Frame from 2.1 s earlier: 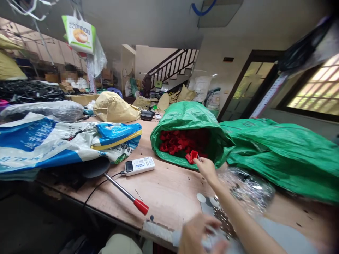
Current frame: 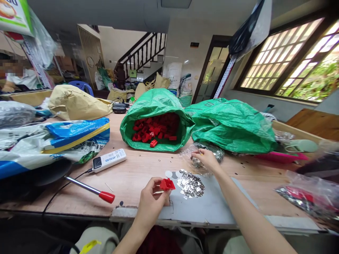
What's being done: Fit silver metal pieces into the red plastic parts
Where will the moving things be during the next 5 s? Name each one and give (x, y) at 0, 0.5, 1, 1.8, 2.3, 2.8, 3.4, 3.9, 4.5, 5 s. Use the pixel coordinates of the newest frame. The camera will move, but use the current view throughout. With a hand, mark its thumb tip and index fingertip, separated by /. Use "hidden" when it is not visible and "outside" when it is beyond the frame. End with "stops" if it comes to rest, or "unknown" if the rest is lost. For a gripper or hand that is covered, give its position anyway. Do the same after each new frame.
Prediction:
red plastic housing: (167, 185) (166, 181) (169, 184) (167, 183) (169, 188) (169, 187) (175, 193) (172, 196) stops
small yellow-handled screwdriver: hidden (187, 172) (187, 179) (184, 181) (187, 184) (186, 185) (202, 189) (193, 195) (186, 192) (184, 193)
left hand: (171, 188)/(167, 184) (168, 186)/(162, 179) (170, 188)/(168, 180) (166, 188)/(164, 180) (166, 191)/(170, 182) (167, 192)/(170, 183) (176, 197)/(175, 189) (173, 200)/(174, 193) stops
right hand: (192, 153)/(194, 156) (176, 169)/(176, 170) (174, 175)/(174, 172) (174, 179)/(173, 181) (174, 181)/(174, 188) (173, 181)/(173, 188) (187, 188)/(188, 193) (187, 195)/(188, 199) (179, 191)/(182, 200) (176, 192)/(184, 200)

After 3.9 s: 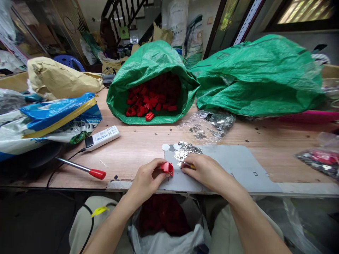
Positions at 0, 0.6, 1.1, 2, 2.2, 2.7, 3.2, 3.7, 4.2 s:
small yellow-handled screwdriver: (191, 167) (184, 164) (181, 165) (188, 163) (186, 167) (183, 168) (183, 171) (180, 172) (178, 170)
right hand: (185, 166)/(186, 171) (176, 164)/(179, 171) (173, 165)/(181, 171) (177, 163)/(181, 170) (178, 167)/(183, 173) (176, 169)/(177, 173) (184, 171)/(182, 173) (180, 170)/(181, 175) (177, 172)/(179, 175)

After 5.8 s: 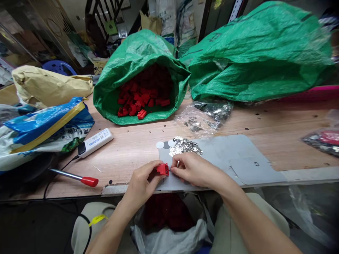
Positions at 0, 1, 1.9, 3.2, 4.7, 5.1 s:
red plastic housing: (163, 169) (163, 169) (142, 163) hidden hidden hidden
red plastic housing: (142, 114) (142, 114) (142, 114) (140, 114) (143, 156) (147, 158)
small yellow-handled screwdriver: (172, 169) (172, 169) (155, 166) hidden hidden (167, 152)
left hand: (163, 174)/(165, 165) (163, 174)/(166, 164) (140, 158)/(140, 176) (153, 215)/(171, 191) (149, 160)/(146, 152) (154, 160)/(148, 150)
right hand: (174, 170)/(177, 173) (173, 170)/(175, 174) (154, 167)/(145, 156) (131, 118)/(138, 112) (183, 122)/(182, 124) (153, 148)/(155, 146)

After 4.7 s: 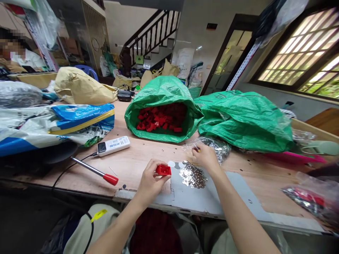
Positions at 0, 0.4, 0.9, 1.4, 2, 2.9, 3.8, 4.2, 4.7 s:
red plastic housing: (163, 170) (167, 172) (169, 175) (169, 176) (170, 176) (171, 181) (163, 179) (173, 185) (169, 186)
small yellow-handled screwdriver: hidden (186, 171) (188, 178) (187, 176) (190, 177) (185, 179) (194, 179) (185, 174) (186, 181)
left hand: (170, 174)/(168, 167) (173, 175)/(171, 165) (172, 177)/(174, 167) (173, 177)/(174, 167) (174, 179)/(174, 167) (174, 180)/(179, 172) (167, 186)/(165, 172) (176, 192)/(176, 178) (175, 190)/(167, 184)
right hand: (194, 151)/(192, 152) (175, 165)/(175, 164) (178, 170)/(176, 170) (176, 170)/(175, 171) (177, 169)/(177, 171) (175, 172)/(179, 181) (181, 174)/(179, 174) (183, 174)/(181, 176) (176, 181)/(176, 187)

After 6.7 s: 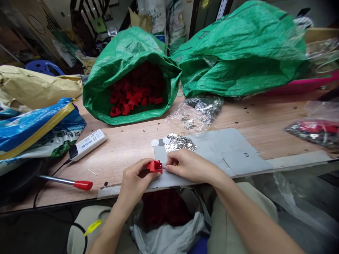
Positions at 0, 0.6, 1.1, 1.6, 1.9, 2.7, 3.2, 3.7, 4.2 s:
red plastic housing: (155, 167) (155, 167) (156, 168) (134, 158) (137, 163) hidden hidden hidden hidden
red plastic housing: (158, 101) (158, 101) (158, 101) (158, 101) (158, 101) (158, 101) (158, 101) (155, 122) (150, 150)
small yellow-handled screwdriver: (166, 167) (165, 167) (165, 167) (156, 161) (147, 164) hidden hidden hidden (161, 162)
left hand: (158, 172)/(156, 163) (159, 172)/(157, 164) (159, 173)/(157, 164) (127, 151)/(136, 156) (133, 154)/(142, 164) unknown
right hand: (168, 168)/(170, 171) (167, 166)/(170, 170) (167, 167)/(170, 171) (153, 162)/(146, 149) (148, 168)/(138, 160) (158, 108)/(158, 100) (158, 109)/(158, 110) (152, 105)/(156, 100) (152, 163)/(143, 152)

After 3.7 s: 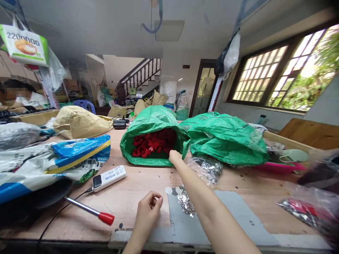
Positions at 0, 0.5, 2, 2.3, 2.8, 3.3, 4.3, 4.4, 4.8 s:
red plastic housing: (167, 170) (161, 198) (165, 202) (166, 206) (164, 204) (167, 209) (169, 220) stops
small yellow-handled screwdriver: hidden (177, 211) (183, 200) (185, 203) (183, 203) (183, 205) (194, 199) (189, 203) (186, 205)
left hand: (162, 197)/(162, 201) (166, 200)/(165, 193) (167, 206)/(166, 195) (168, 208)/(169, 197) (166, 207)/(166, 196) (169, 214)/(169, 201) (171, 222)/(172, 210) stops
right hand: (166, 155)/(169, 152) (169, 210)/(161, 197) (172, 197)/(172, 199) (174, 197)/(174, 200) (171, 199)/(170, 202) (171, 200)/(175, 209) (184, 195)/(183, 199) (182, 199)/(180, 203) (179, 203)/(178, 207)

